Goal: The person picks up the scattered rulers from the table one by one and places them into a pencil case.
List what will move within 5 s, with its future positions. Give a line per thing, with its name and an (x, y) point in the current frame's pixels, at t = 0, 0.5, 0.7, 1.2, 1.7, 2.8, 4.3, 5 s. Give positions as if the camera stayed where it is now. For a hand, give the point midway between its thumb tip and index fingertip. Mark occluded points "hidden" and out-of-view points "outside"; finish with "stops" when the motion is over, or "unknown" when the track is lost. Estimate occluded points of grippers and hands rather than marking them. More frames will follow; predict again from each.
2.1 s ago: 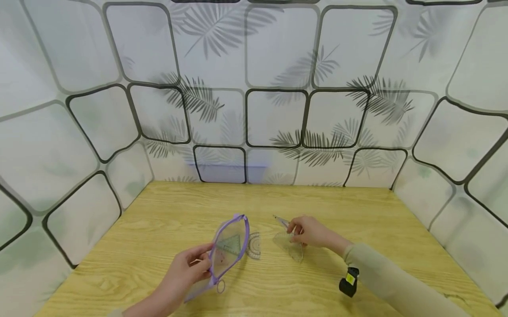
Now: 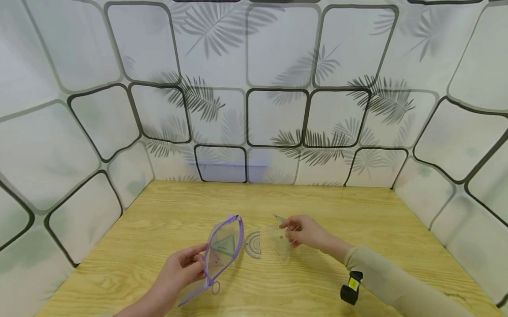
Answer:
clear wide triangle ruler: (278, 242) (275, 239) (272, 239) (260, 239) (248, 240) (234, 241) hidden hidden
right hand: (283, 230) (279, 229) (277, 229) (263, 226) (251, 227) (240, 228) (240, 230) (245, 228)

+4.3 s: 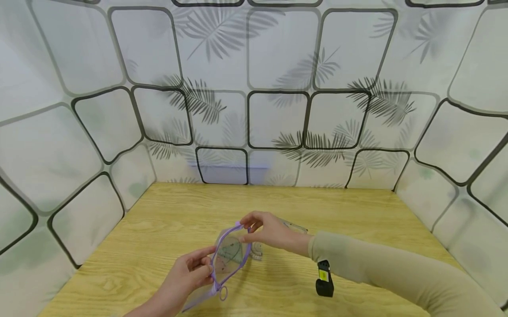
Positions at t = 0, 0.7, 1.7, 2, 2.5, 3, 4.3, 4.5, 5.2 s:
clear pencil case with purple zipper: (228, 259) (227, 257) (222, 255) stops
left hand: (214, 258) (212, 256) (206, 256) stops
right hand: (241, 231) (246, 229) (260, 222) (264, 220) (271, 215) (278, 215) (287, 225) stops

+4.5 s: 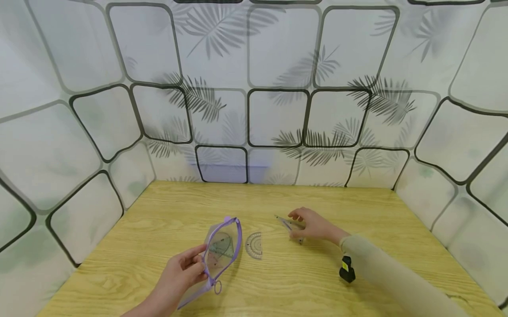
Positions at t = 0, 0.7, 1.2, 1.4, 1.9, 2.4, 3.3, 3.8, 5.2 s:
right hand: (289, 225) (290, 227) (290, 229) (290, 229) (291, 231) (292, 232) (296, 232) (298, 235) (302, 233)

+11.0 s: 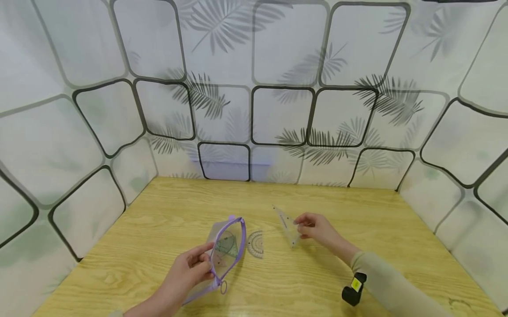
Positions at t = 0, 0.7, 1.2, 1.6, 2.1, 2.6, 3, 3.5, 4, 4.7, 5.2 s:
clear narrow triangle ruler: (289, 228) (281, 227) (276, 229) (273, 233) (264, 240) (255, 243) (249, 244) (241, 244) (234, 245) (230, 247) (228, 247)
right hand: (295, 225) (287, 225) (284, 226) (280, 229) (271, 235) (264, 238) (259, 239) (252, 238) (245, 238) (241, 239) (238, 239)

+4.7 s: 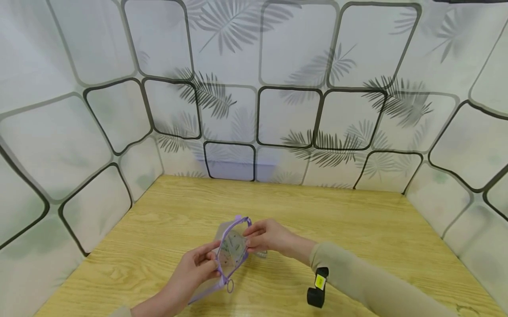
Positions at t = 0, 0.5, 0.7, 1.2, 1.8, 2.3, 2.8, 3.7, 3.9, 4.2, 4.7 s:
clear semicircular protractor: (262, 254) (262, 254) (262, 254) (262, 254) (262, 254) (262, 254) (262, 254) (262, 254) (260, 244) stops
right hand: (245, 238) (243, 238) (244, 239) (248, 238) (251, 233) (255, 231) (256, 232) (257, 238) (257, 241) (257, 243) (258, 245)

